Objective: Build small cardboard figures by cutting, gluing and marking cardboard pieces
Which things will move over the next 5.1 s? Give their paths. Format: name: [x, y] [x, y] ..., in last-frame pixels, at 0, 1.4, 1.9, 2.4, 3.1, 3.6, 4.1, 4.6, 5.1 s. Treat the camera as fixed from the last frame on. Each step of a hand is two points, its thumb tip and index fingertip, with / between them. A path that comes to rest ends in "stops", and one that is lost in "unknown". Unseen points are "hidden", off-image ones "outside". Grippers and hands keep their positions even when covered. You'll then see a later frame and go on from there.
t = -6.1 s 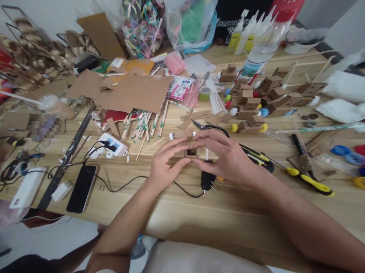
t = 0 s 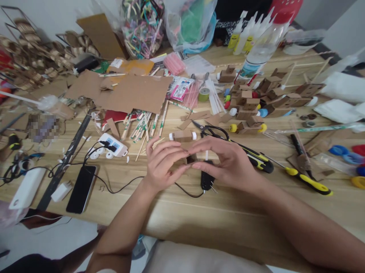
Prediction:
small folded cardboard box: [191, 157] [192, 160] [188, 156] [189, 154] [161, 139] [176, 142] [176, 144] [186, 153] [191, 158]
black-handled scissors: [209, 130] [209, 130] [209, 130] [209, 130] [209, 130] [206, 131] [239, 126] [227, 171] [220, 172]
left hand: [187, 160]/[190, 156] [192, 163]/[193, 158] [188, 159]/[188, 153] [186, 159]/[187, 150] [165, 141]/[160, 136] [178, 145]/[175, 140] [175, 147]/[178, 144] [186, 157]/[185, 149] [191, 161]/[187, 151]
right hand: [188, 166]/[184, 157] [188, 160]/[195, 157] [191, 158]/[190, 160] [182, 160]/[184, 153] [264, 149]/[256, 153] [217, 135]/[212, 140] [232, 128]/[241, 137] [219, 183]/[227, 182] [216, 183]/[228, 180]

